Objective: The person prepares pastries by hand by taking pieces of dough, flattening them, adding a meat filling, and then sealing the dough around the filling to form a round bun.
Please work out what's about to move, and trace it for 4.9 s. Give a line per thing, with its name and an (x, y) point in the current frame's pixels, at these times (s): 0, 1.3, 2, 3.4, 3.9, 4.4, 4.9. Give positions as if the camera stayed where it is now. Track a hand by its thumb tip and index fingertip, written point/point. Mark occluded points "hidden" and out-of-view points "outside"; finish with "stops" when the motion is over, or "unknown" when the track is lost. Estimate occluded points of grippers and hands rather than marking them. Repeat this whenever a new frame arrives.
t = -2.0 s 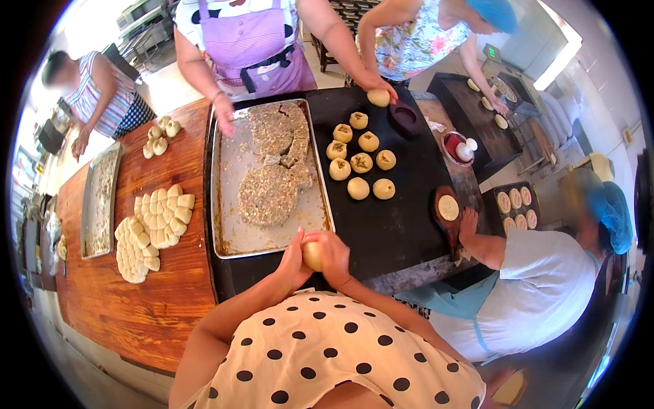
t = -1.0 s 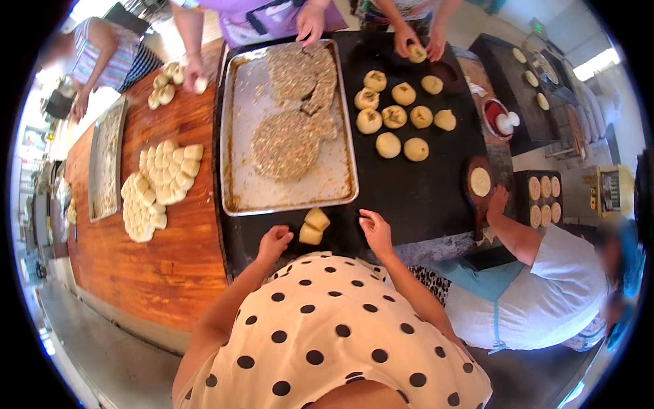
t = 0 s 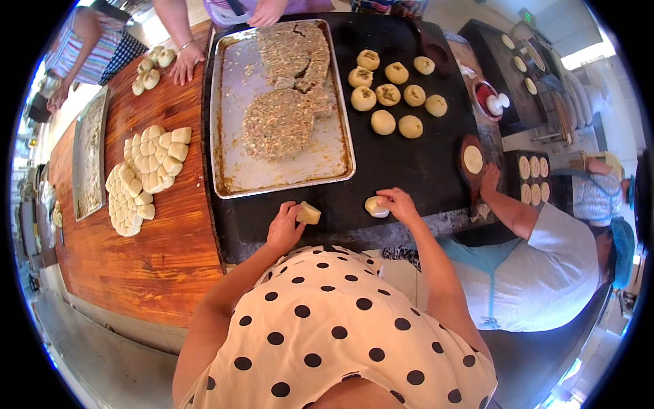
piece of pale dough: (377, 207) (372, 198) (373, 199) (253, 200) (251, 198) (248, 197) (241, 202)
lump of brown filling: hidden hidden hidden hidden hidden (314, 142) (318, 155)
left hand: (303, 224)/(299, 207) (272, 226)/(267, 217) (284, 245)/(276, 235) (252, 188)/(269, 188) (250, 191)/(264, 192) (248, 190)/(261, 191) (244, 194)/(263, 194)
right hand: (377, 201)/(377, 194) (366, 165)/(382, 149) (357, 189)/(369, 166) (315, 129)/(328, 125) (308, 130)/(326, 126) (308, 141)/(322, 139) (309, 156)/(323, 147)

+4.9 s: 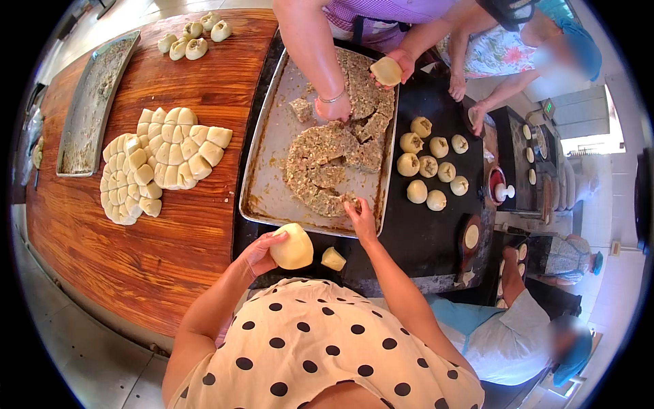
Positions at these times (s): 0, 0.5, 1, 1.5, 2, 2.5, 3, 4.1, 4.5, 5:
piece of pale dough: (291, 246) (299, 258) (316, 233) (319, 241) (335, 239) (326, 235) (329, 217) (325, 213) (325, 206) (320, 209)
lump of brown filling: (350, 202) (344, 203) (352, 226) (334, 237) (338, 237) (328, 234) (332, 216) (328, 211) (325, 209) (323, 207)
left hand: (285, 232)/(298, 232) (293, 244)/(307, 240) (311, 221)/(320, 218) (322, 226)/(330, 219) (334, 233)/(337, 220) (320, 216)/(331, 215) (324, 197)/(337, 203) (316, 183)/(339, 192) (330, 196)/(337, 189) (315, 178)/(336, 184)
right hand: (345, 203)/(355, 195) (344, 215)/(349, 193) (348, 241)/(355, 216) (327, 245)/(340, 216) (354, 223)/(345, 214) (342, 214)/(329, 207) (352, 201)/(340, 198) (346, 191)/(331, 188) (341, 202)/(339, 191) (338, 190)/(337, 179)

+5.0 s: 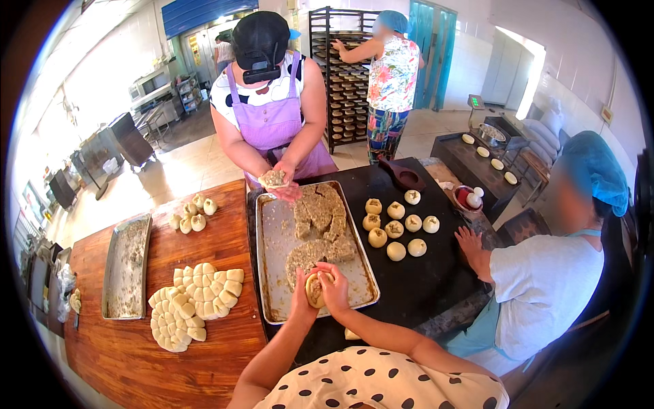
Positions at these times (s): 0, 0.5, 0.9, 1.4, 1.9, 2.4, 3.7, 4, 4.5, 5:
piece of pale dough: (315, 290) (315, 292) (315, 294) (322, 297) (326, 298) (322, 293) (331, 291) (326, 285) (324, 287) (324, 295)
lump of brown filling: (316, 288) (318, 290) (319, 291) (321, 293) hidden hidden (329, 290) (327, 283) (327, 286) (329, 299)
left hand: (299, 270)/(319, 271) (297, 275)/(315, 284) (307, 277)/(315, 273) (308, 276)/(321, 280) (313, 279)/(325, 277) (301, 269)/(322, 273) (314, 279)/(327, 273) (309, 269)/(320, 267) (318, 281)/(319, 271) (319, 285)/(326, 271)
right hand: (319, 272)/(316, 266) (309, 280)/(306, 280) (317, 270)/(313, 270) (322, 277)/(316, 274) (324, 276)/(320, 277) (326, 272)/(317, 268) (340, 268)/(322, 275) (338, 268)/(324, 266) (312, 303)/(326, 262) (314, 306)/(315, 276)

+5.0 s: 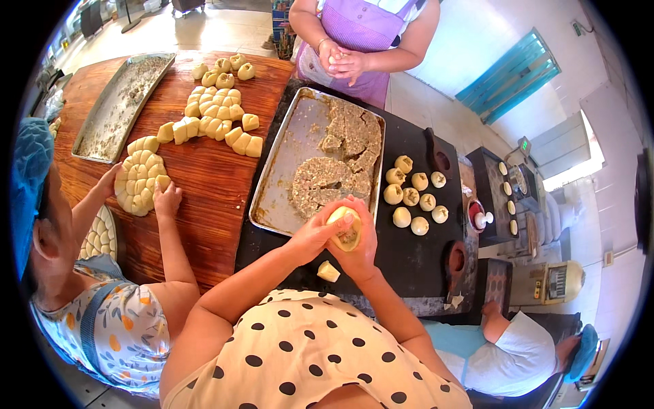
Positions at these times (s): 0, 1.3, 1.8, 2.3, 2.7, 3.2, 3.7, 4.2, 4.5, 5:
piece of pale dough: (344, 228) (332, 238) (340, 241) (336, 233) (343, 247) (342, 237) (346, 256) (340, 259) (336, 259) (346, 269)
lump of brown filling: (347, 234) (342, 243) (340, 247) (342, 239) hidden hidden hidden hidden hidden hidden
left hand: (348, 216)/(355, 203) (323, 196)/(356, 209) (324, 200)/(347, 215) (325, 205)/(348, 212) (337, 213)/(359, 219) (336, 212)/(358, 214) (351, 218)/(371, 226) (354, 223)/(376, 228) (343, 241)/(359, 245) (361, 246)/(381, 253)
right hand: (326, 233)/(351, 204) (324, 246)/(333, 229) (319, 247)/(330, 236) (320, 239)/(334, 219) (319, 246)/(330, 238) (349, 234)/(350, 227) (342, 266)/(346, 251) (380, 267)/(370, 252) (347, 282)/(373, 248) (378, 275)/(374, 260)

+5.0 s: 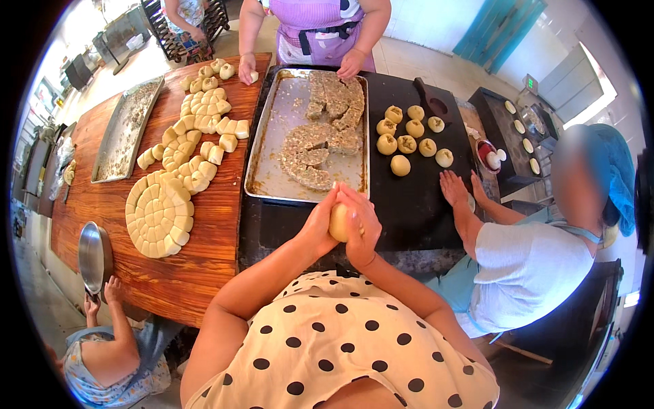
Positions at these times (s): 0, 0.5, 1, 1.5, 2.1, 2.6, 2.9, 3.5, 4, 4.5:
piece of pale dough: (341, 222) (388, 192) (424, 168) stops
piece of pale dough: hidden hidden (337, 231) (321, 235) (379, 235) (372, 236) (368, 237) (380, 235) (370, 231) (370, 234)
left hand: (336, 186)/(361, 192) (342, 203)/(354, 203) (342, 203)/(348, 208) (314, 231)/(312, 231) (320, 233)/(324, 238) (307, 227)/(311, 233) (318, 216)/(322, 222) (310, 224)/(314, 229) (316, 223)/(320, 229) (306, 224)/(311, 229)
right hand: (351, 208)/(345, 194) (359, 210)/(359, 207) (444, 156)/(442, 152) (326, 243)/(331, 221) (382, 225)/(385, 221) (373, 214)/(391, 207) (371, 210)/(390, 200) (364, 213)/(380, 199) (376, 214)/(396, 206) (373, 209)/(393, 198)

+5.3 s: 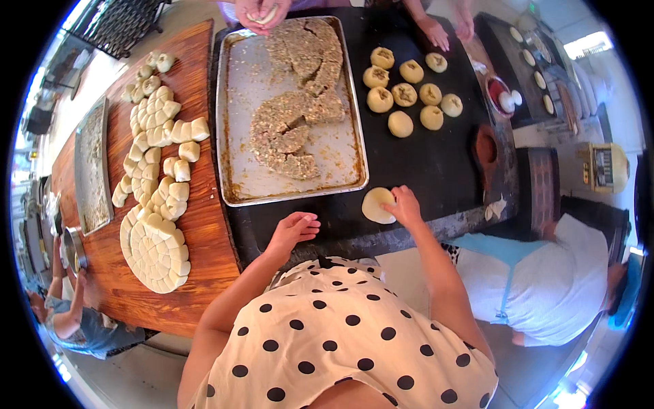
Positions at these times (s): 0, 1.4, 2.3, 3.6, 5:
piece of pale dough: (379, 206) (301, 188) (334, 184) (310, 192) (297, 187)
lump of brown filling: hidden (326, 175) (339, 185) (312, 192) hidden
left hand: (309, 217)/(314, 218) (293, 179)/(302, 174) (328, 181)/(332, 165) (294, 172)/(314, 166) (282, 147)/(311, 159)
right hand: (384, 208)/(392, 198) (333, 189)/(332, 161) (356, 165)/(344, 156) (336, 173)/(320, 159) (305, 176)/(295, 162)

